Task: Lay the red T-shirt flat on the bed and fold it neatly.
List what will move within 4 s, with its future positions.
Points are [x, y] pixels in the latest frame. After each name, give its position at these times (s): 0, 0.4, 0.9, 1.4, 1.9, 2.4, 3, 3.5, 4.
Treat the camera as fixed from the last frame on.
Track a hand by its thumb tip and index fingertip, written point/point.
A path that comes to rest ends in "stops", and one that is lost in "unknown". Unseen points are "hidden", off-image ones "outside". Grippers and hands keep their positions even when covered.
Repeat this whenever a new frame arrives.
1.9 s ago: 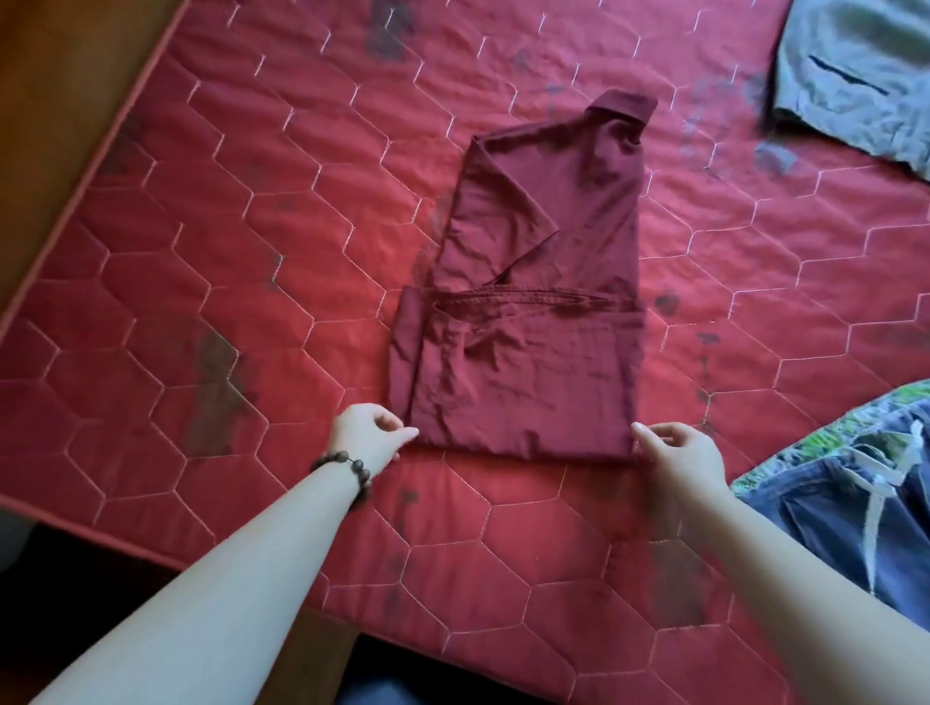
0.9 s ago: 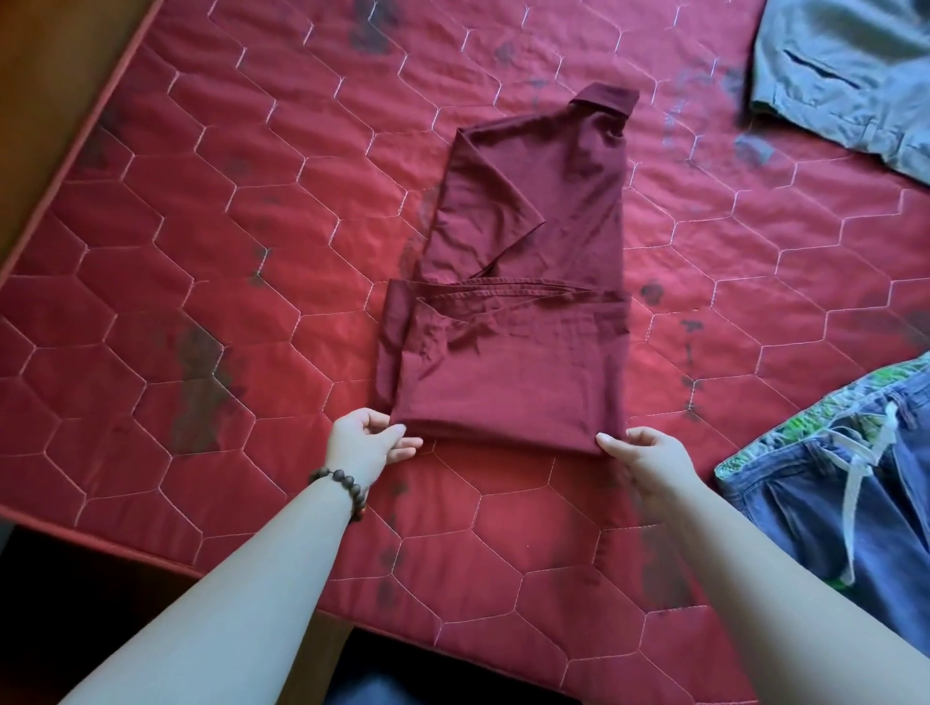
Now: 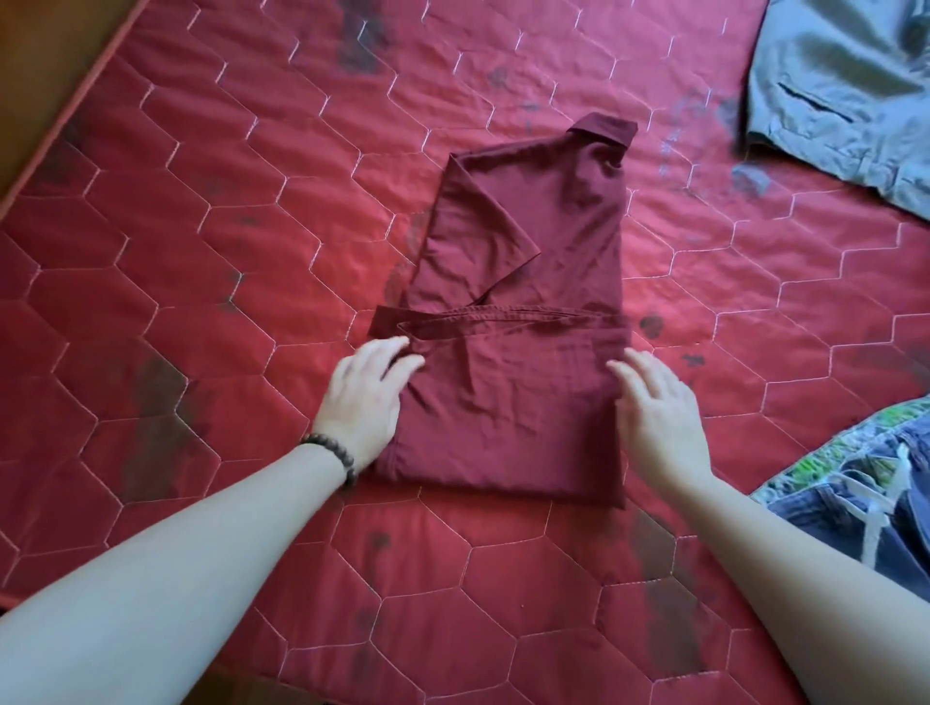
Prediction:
dark red T-shirt: [511, 327] [507, 327] [523, 292] [515, 274] [519, 255] [514, 268] [519, 259] [517, 266] [517, 266]
left hand: [390, 387]/[418, 355] [357, 383]/[429, 369] [398, 299]/[409, 302] [429, 255]/[428, 260] [411, 215]/[396, 203] [500, 261]/[488, 218] [489, 352]/[510, 323] [419, 354]/[476, 297] [479, 393]/[470, 329]
right hand: [628, 405]/[614, 362] [641, 428]/[571, 394] [643, 372]/[630, 369] [590, 273]/[591, 284] [630, 242]/[646, 230] [549, 253]/[559, 220] [517, 342]/[523, 302] [580, 349]/[592, 307] [653, 394]/[670, 357]

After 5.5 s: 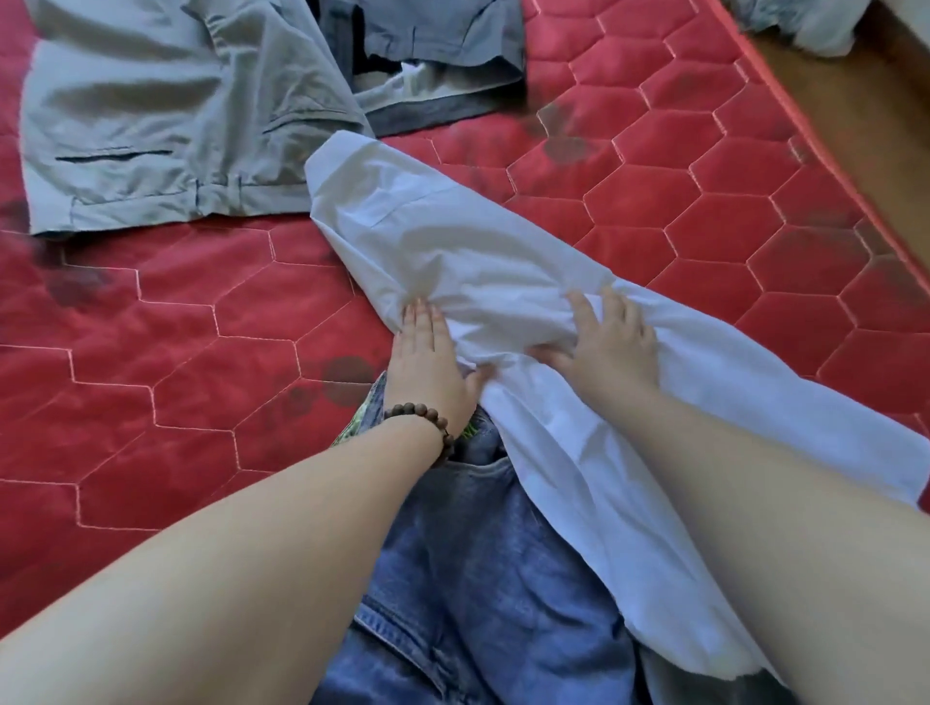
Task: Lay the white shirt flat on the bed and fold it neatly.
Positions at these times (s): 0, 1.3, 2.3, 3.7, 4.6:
white long-sleeved shirt: [581, 371] hidden outside hidden hidden
left hand: [486, 356]/[428, 299] outside outside unknown
right hand: [532, 344]/[574, 290] outside outside unknown

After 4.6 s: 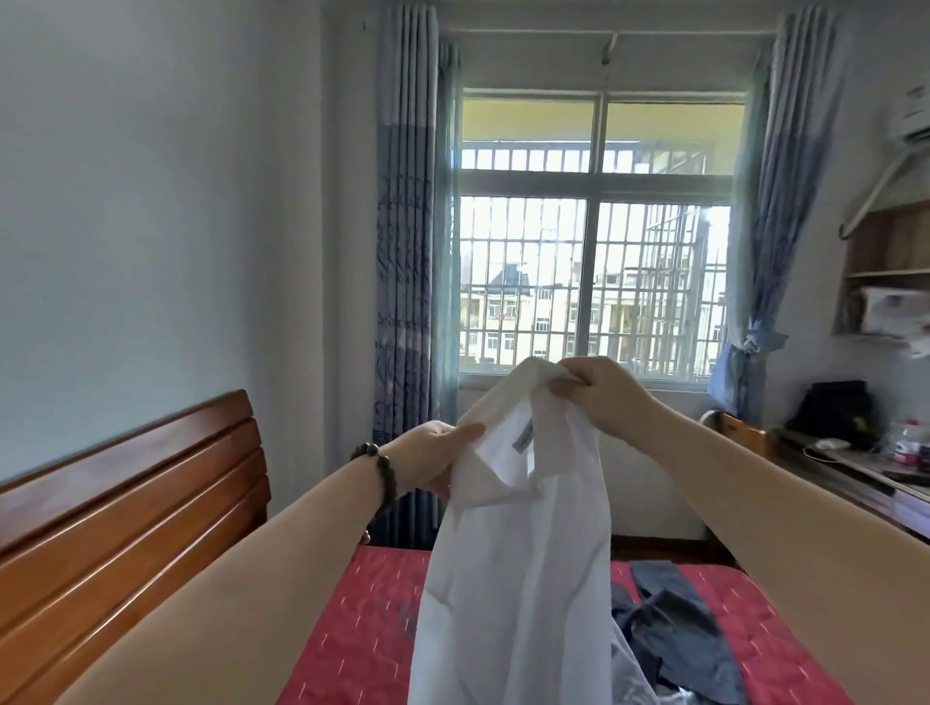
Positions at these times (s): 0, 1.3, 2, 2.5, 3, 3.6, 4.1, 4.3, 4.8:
white long-sleeved shirt: [516, 560] [447, 567] [413, 559] [436, 535] [471, 525] [491, 516] [485, 551] [479, 553] [473, 543]
left hand: [488, 426]/[482, 458] [476, 407]/[471, 412] [435, 381]/[432, 381] [396, 393]/[391, 392] [397, 428]/[374, 422] [395, 368]/[405, 385] [437, 420]/[416, 428] [444, 411]/[421, 428] [484, 400]/[475, 429]
right hand: [551, 380]/[566, 401] [472, 443]/[472, 446] [481, 491]/[456, 466] [500, 378]/[513, 390] [535, 357]/[543, 378] [568, 357]/[564, 366] [552, 415]/[556, 425] [527, 417]/[549, 430] [485, 403]/[492, 423]

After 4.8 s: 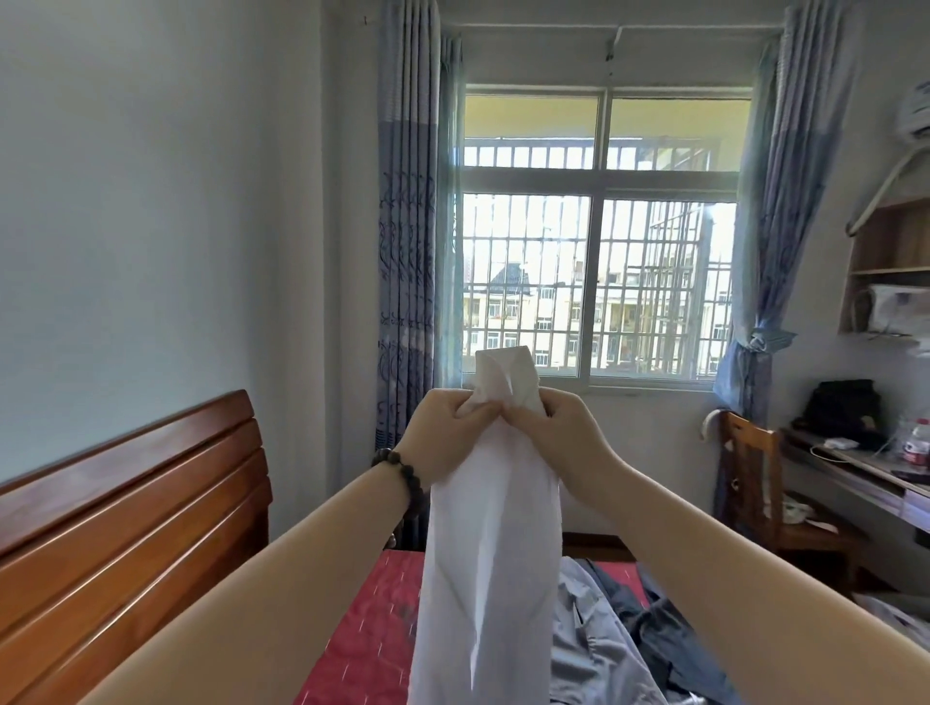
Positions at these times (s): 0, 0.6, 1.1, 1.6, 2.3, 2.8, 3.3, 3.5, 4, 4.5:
white long-sleeved shirt: [490, 552] [483, 550] [501, 554] [508, 562] [507, 558] [511, 568] [540, 581] [541, 580] [517, 564] [473, 605]
left hand: [500, 400]/[490, 431] [488, 423]/[491, 426] [491, 421]/[487, 428] [514, 425]/[507, 444] [468, 467]/[456, 487] [498, 442]/[461, 472] [547, 491]/[500, 465] [509, 490]/[504, 498] [486, 441]/[483, 448] [432, 513]/[419, 515]
right hand: [501, 404]/[508, 425] [526, 389]/[532, 366] [504, 404]/[508, 385] [512, 429]/[515, 422] [534, 383]/[538, 383] [542, 360]/[552, 362] [542, 362]/[555, 359] [557, 371]/[570, 375] [592, 417]/[605, 408] [545, 400]/[543, 400]

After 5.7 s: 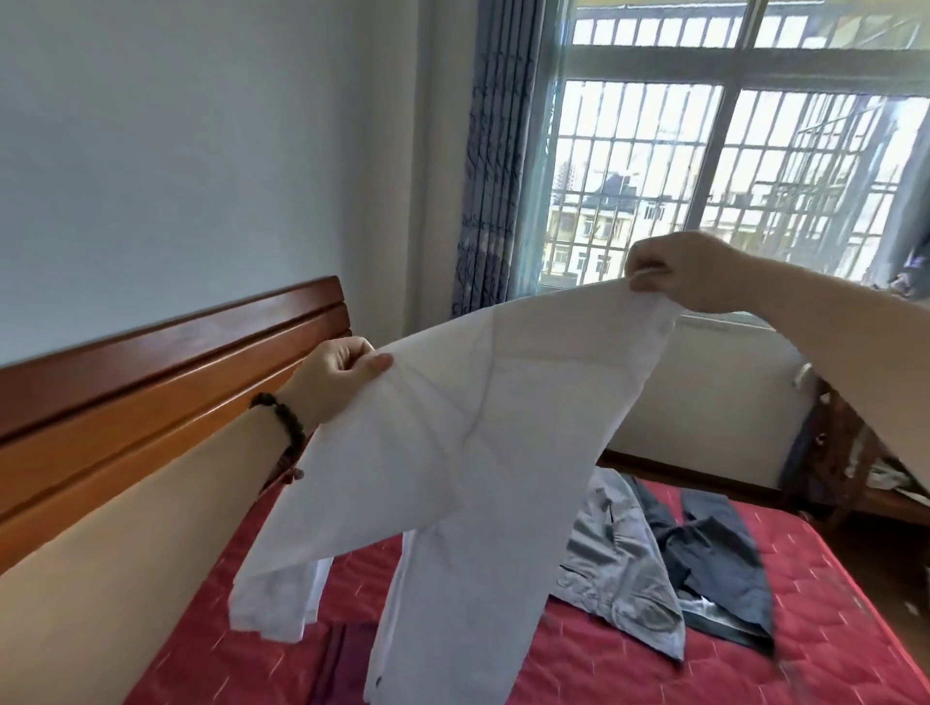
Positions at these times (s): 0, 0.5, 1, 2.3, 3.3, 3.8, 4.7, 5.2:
white long-sleeved shirt: [472, 465] [260, 547] outside outside outside outside outside outside
left hand: [399, 354]/[373, 374] [232, 391]/[161, 431] outside [403, 652]/[375, 658] outside/[502, 688] outside outside outside
right hand: [631, 283]/[634, 285] [528, 298]/[533, 305] [310, 520]/[363, 537] [565, 660]/[582, 680] outside/[528, 686] outside outside outside

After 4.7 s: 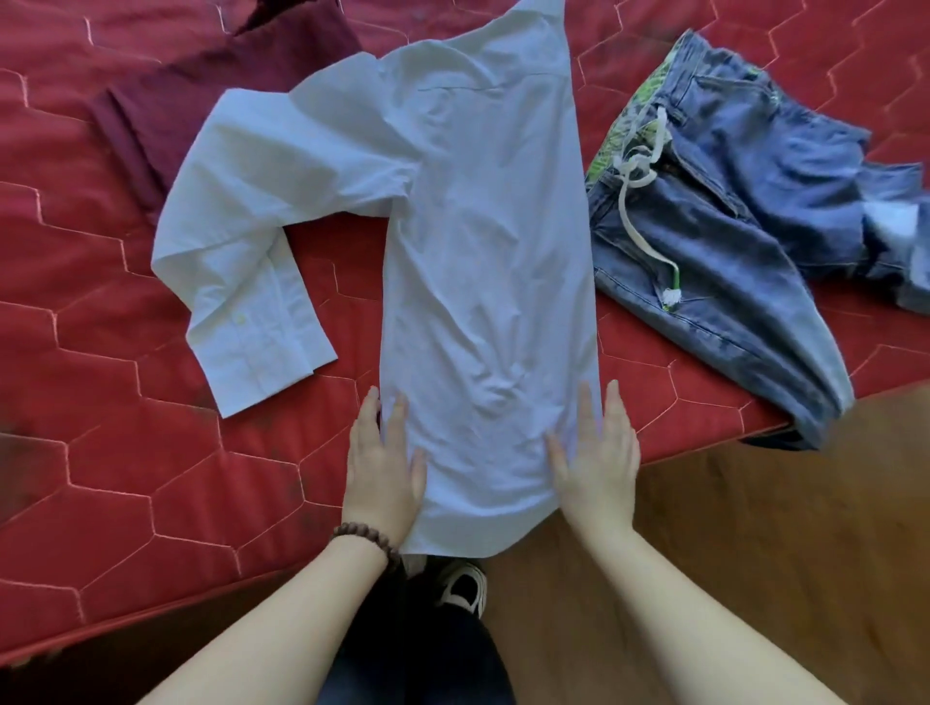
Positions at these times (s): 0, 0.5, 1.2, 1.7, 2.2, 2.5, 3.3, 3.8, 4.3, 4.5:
white long-sleeved shirt: [465, 276] [467, 290] [454, 259] [437, 222] [418, 191] [415, 152] [416, 156] [361, 139] [345, 133] [340, 130]
left hand: [421, 450]/[401, 398] [377, 408]/[369, 447] [252, 319]/[151, 300] [200, 302]/[184, 304] outside [31, 254]/[41, 232] [95, 177]/[53, 173] [54, 226]/[8, 220] [19, 240]/outside [8, 236]/outside
right hand: [546, 431]/[585, 383] [594, 432]/[587, 451] [450, 345]/[459, 288] [354, 209]/[299, 144] [377, 104]/[370, 111] [345, 206]/[313, 166] [332, 146]/[309, 103] [224, 213]/[196, 163] [223, 253]/[186, 185] [240, 248]/[216, 211]

